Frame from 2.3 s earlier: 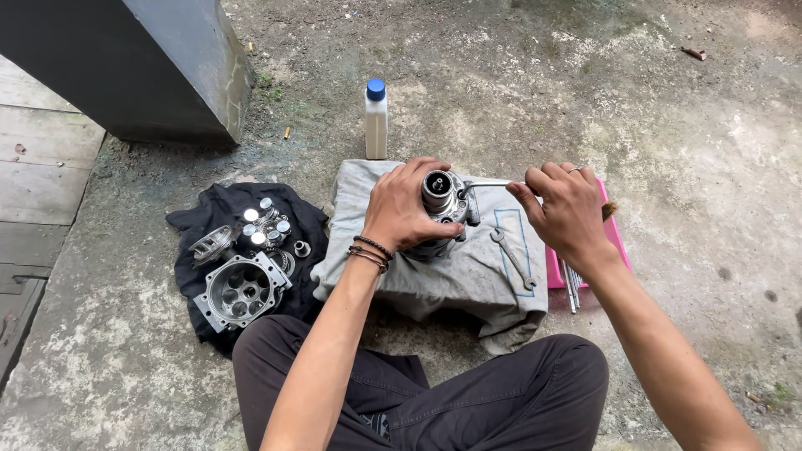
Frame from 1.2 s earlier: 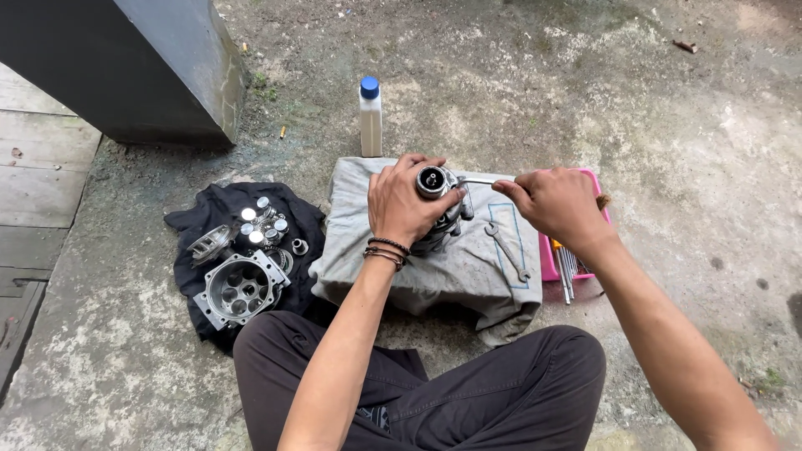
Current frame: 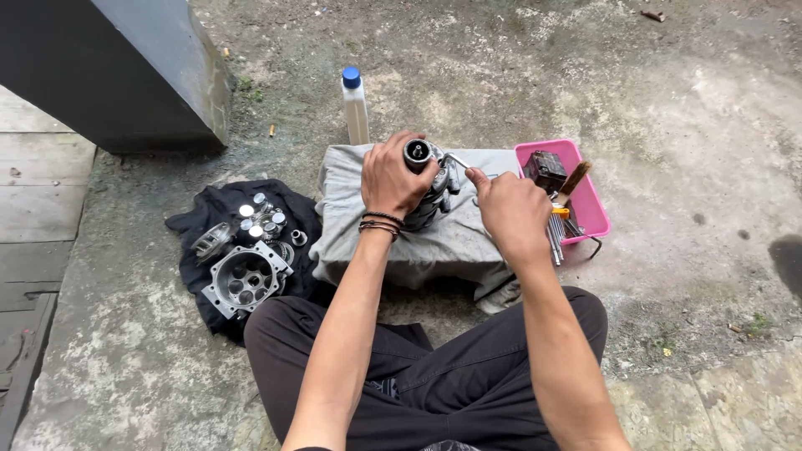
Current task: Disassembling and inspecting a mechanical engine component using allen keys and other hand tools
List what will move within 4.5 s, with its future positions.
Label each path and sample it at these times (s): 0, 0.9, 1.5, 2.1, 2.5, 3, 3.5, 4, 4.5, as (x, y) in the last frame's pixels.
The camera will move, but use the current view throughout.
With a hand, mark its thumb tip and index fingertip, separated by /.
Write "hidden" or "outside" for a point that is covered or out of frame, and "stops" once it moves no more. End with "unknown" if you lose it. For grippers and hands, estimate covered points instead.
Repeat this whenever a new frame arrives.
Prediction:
long silver allen key: (469, 168) (469, 168) (479, 180) (483, 180) (479, 175) (479, 168) (472, 157) (471, 148) (471, 142)
left hand: (435, 163)/(424, 137) (436, 149)/(406, 135) (440, 153)/(417, 136) (444, 155)/(422, 138) (439, 149)/(395, 131) (438, 153)/(423, 133) (435, 150)/(423, 138) (439, 179)/(411, 128) (415, 203)/(393, 129)
right hand: (466, 168)/(497, 200) (471, 170)/(485, 196) (485, 182)/(496, 197) (490, 189)/(492, 204) (480, 183)/(491, 196) (481, 173)/(500, 186) (482, 160)/(501, 168) (473, 157)/(491, 162) (476, 145)/(501, 152)

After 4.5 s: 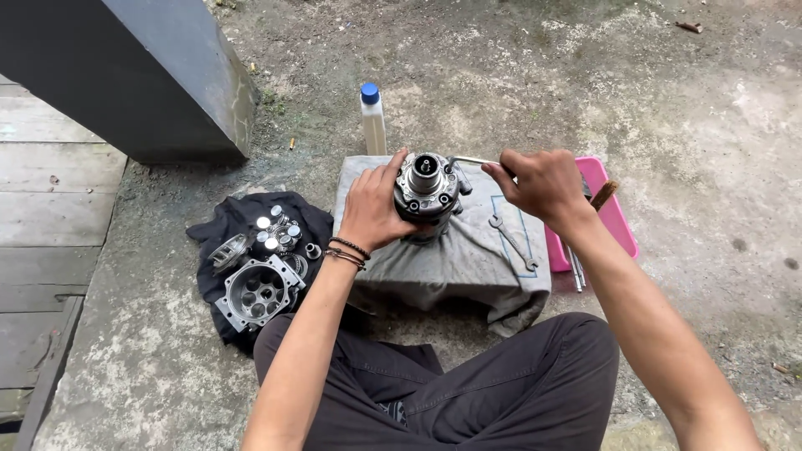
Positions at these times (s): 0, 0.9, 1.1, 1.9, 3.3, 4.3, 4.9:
long silver allen key: (486, 163) (496, 188) (484, 204) (482, 175) (469, 201) (480, 180) (477, 176)
cylindrical metal compressor assembly: (426, 190) (427, 190) (428, 190) (429, 187) (433, 193) (444, 201) (443, 201)
left hand: (426, 223)/(406, 148) (438, 227)/(408, 148) (446, 220)/(411, 142) (445, 214)/(431, 154) (460, 217)/(431, 151) (457, 238)/(452, 170) (458, 229)/(451, 168)
right hand: (490, 166)/(517, 173) (505, 201)/(509, 212) (487, 214)/(492, 219) (493, 168)/(479, 165) (471, 203)/(499, 231) (469, 192)/(496, 178) (464, 190)/(490, 167)

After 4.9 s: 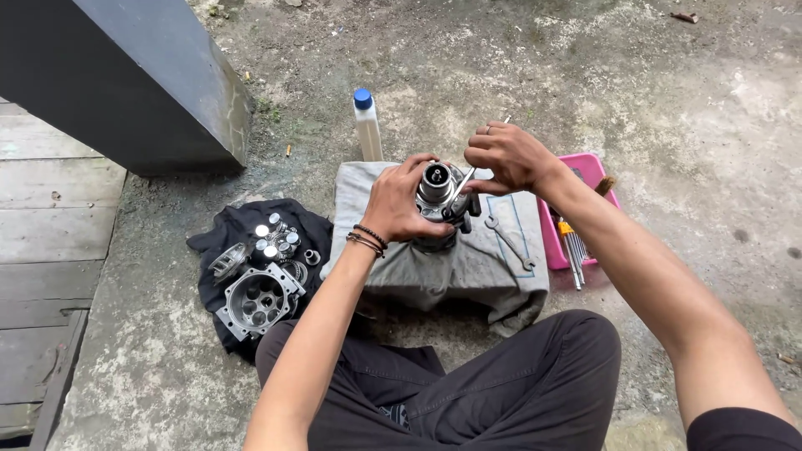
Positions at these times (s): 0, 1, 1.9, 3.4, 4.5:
long silver allen key: (470, 174) (489, 218) (468, 227) (454, 165) (489, 226)
right hand: (458, 189)/(483, 164) (493, 226)/(496, 240) (473, 236)/(479, 250) (458, 162)/(447, 144) (496, 234)/(497, 249)

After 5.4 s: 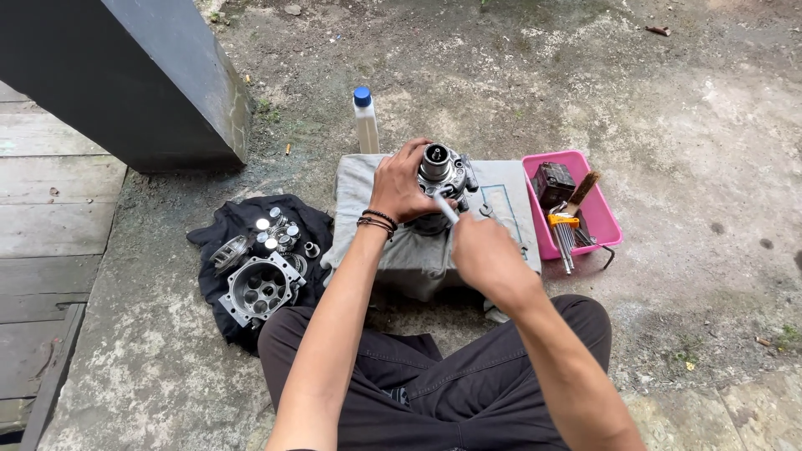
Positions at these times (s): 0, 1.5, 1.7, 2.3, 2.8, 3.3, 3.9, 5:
long silver allen key: (452, 217) (467, 206) (464, 208) (451, 204) (453, 203) (495, 185) (460, 144) (462, 135)
right hand: (456, 231)/(463, 241) (471, 217)/(469, 223) (466, 220)/(467, 224) (449, 217)/(454, 233) (449, 214)/(452, 231) (506, 188)/(503, 189) (460, 146)/(459, 119) (474, 119)/(463, 116)

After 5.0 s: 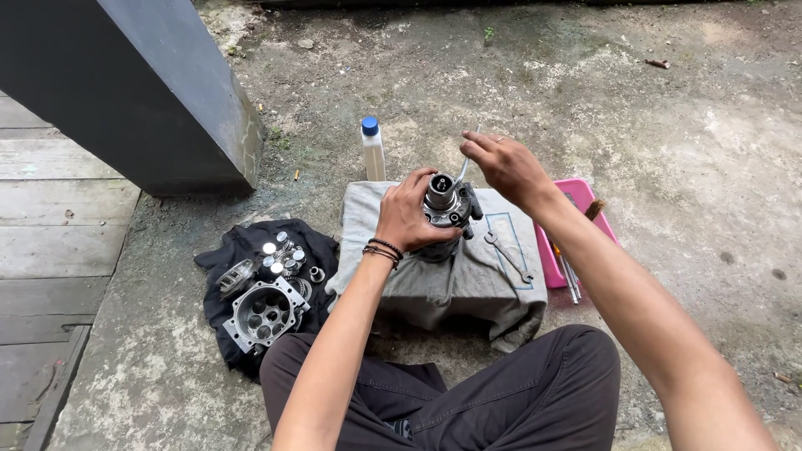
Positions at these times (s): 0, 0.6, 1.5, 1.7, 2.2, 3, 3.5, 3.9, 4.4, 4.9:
long silver allen key: (465, 165) (487, 229) (462, 235) (448, 239) (475, 239) (472, 209) (463, 210) (456, 216) (487, 196) (453, 162)
right hand: (477, 150)/(466, 147) (486, 245)/(496, 262) (461, 247)/(468, 272) (441, 249)/(440, 287) (477, 258)/(474, 250) (484, 241)/(463, 214) (470, 246)/(460, 215) (455, 244)/(454, 216) (500, 198)/(496, 194) (460, 163)/(448, 161)

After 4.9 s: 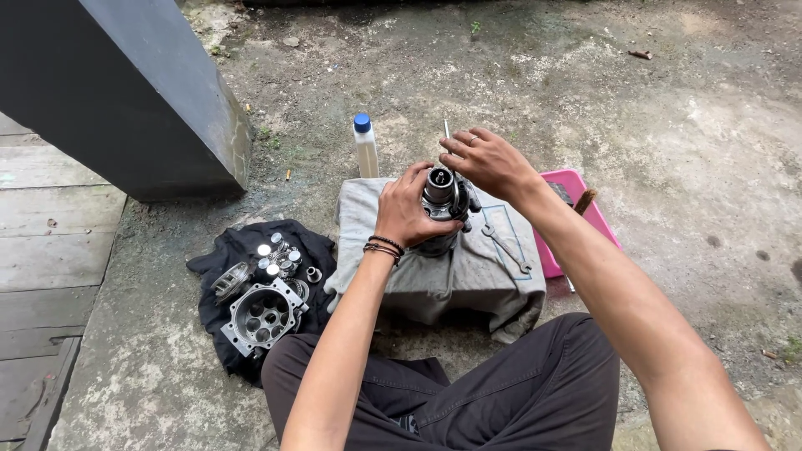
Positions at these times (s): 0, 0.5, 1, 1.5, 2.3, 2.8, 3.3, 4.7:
long silver allen key: (451, 157) (469, 165) (475, 205) (463, 206) (460, 204) (481, 202) (467, 172) (479, 218)
left hand: (462, 222)/(439, 176) (462, 224)/(439, 175) (463, 223)/(439, 174) (462, 223)/(438, 175) (461, 221)/(437, 175) (462, 221)/(438, 173) (460, 219)/(444, 198) (461, 217)/(455, 204)
right hand: (458, 157)/(446, 156) (476, 160)/(482, 157) (484, 236)/(470, 200) (470, 239)/(460, 212) (459, 240)/(457, 209) (502, 215)/(484, 202) (471, 166)/(476, 151) (499, 249)/(476, 219)

